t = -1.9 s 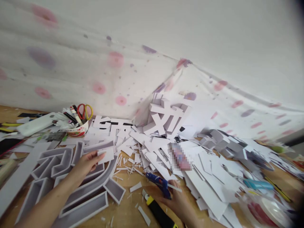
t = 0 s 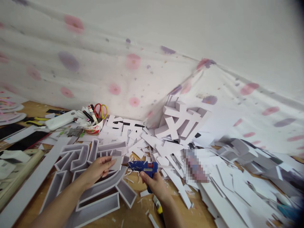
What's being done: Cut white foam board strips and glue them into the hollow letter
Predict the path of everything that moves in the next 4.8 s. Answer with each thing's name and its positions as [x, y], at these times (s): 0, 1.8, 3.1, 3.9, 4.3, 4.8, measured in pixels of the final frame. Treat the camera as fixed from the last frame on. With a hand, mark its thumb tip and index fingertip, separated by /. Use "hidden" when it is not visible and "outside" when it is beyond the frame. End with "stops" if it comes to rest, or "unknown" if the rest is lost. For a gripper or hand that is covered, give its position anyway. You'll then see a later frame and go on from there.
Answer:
blue hot glue gun: [144, 167] [141, 164] [138, 168] [135, 171] [158, 174] [165, 182]
small white foam piece: [116, 163] [117, 155] [118, 155] [117, 155] [110, 146] [114, 144]
left hand: [118, 163]/[116, 164] [111, 159]/[112, 157] [112, 159]/[113, 157] [113, 158]/[113, 157] [109, 147]/[105, 150] [112, 146]/[109, 146]
right hand: [141, 171]/[143, 173] [137, 167]/[136, 166] [134, 172]/[133, 170] [131, 176]/[130, 172] [155, 178]/[155, 173] [162, 184]/[163, 180]

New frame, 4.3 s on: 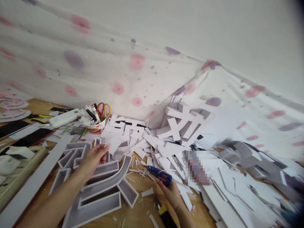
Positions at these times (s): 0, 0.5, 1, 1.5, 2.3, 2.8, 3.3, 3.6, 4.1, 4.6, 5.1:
blue hot glue gun: [160, 175] [166, 183] [163, 184] stops
small white foam piece: [113, 145] [117, 143] [118, 146] [117, 150] [122, 145] [118, 154] stops
left hand: [112, 146]/[108, 149] [115, 145]/[112, 145] [117, 146]/[113, 145] [113, 148]/[113, 147] [116, 150]/[120, 150] [111, 146]/[113, 145] [113, 149]/[111, 151] [113, 151]/[112, 154] stops
right hand: [156, 179]/[156, 174] [164, 185]/[164, 181] [161, 186]/[162, 182] [169, 196]/[174, 177] [124, 154]/[120, 150] [123, 158]/[120, 157] [123, 158]/[121, 159] [122, 158]/[120, 160] stops

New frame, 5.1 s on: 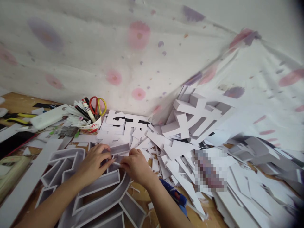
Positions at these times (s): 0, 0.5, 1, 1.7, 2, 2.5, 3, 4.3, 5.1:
large hollow foam letter: [91, 187] [91, 187] [91, 187] [91, 187] [91, 187] [91, 187] [89, 187] [85, 187] [81, 203]
left hand: [113, 159]/[110, 162] [113, 159]/[110, 163] [114, 159]/[111, 163] [114, 159]/[110, 163] [110, 152]/[108, 153] [113, 149]/[109, 148] [115, 146]/[109, 150] [114, 168]/[127, 158] unknown
right hand: [121, 165]/[121, 166] [121, 165]/[121, 166] [122, 164]/[121, 166] [122, 164]/[121, 166] [122, 165]/[121, 160] [142, 203]/[137, 196] [144, 215]/[141, 205] unknown

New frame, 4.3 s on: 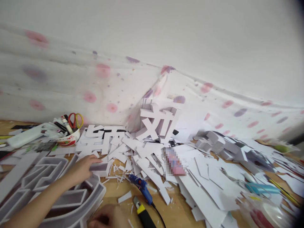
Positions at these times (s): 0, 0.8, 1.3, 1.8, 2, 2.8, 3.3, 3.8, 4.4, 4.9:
large hollow foam letter: [58, 191] [52, 202] [44, 213] [61, 196] [80, 185] [68, 187] [68, 181] [65, 182] stops
long white foam strip: [14, 174] [14, 174] [14, 174] [14, 174] [14, 174] [3, 196] hidden hidden outside outside

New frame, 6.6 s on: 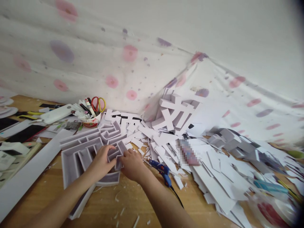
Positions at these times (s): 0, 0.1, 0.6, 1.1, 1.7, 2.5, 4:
small white foam offcut: [120, 161] [119, 161] [140, 162] [188, 161] hidden hidden hidden
left hand: [113, 158]/[114, 149] [113, 157]/[115, 149] [116, 150]/[116, 144] [117, 147]/[116, 141] [120, 144]/[119, 139] [118, 149]/[117, 143] [118, 154]/[117, 146]
right hand: [121, 167]/[120, 163] [121, 166]/[120, 162] [148, 164]/[141, 157] [188, 161]/[186, 161] [174, 168]/[171, 161] [167, 148]/[167, 150] [164, 140]/[165, 136]

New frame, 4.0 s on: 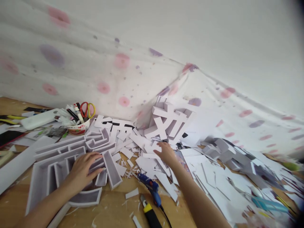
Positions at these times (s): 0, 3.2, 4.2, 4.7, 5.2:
rectangular white foam piece: hidden [150, 149] [93, 182] [89, 195] [88, 197]
right hand: [155, 151]/[157, 146] [157, 152]/[150, 154] [98, 186]/[96, 176] [95, 197]/[93, 197] [92, 201]/[92, 198]

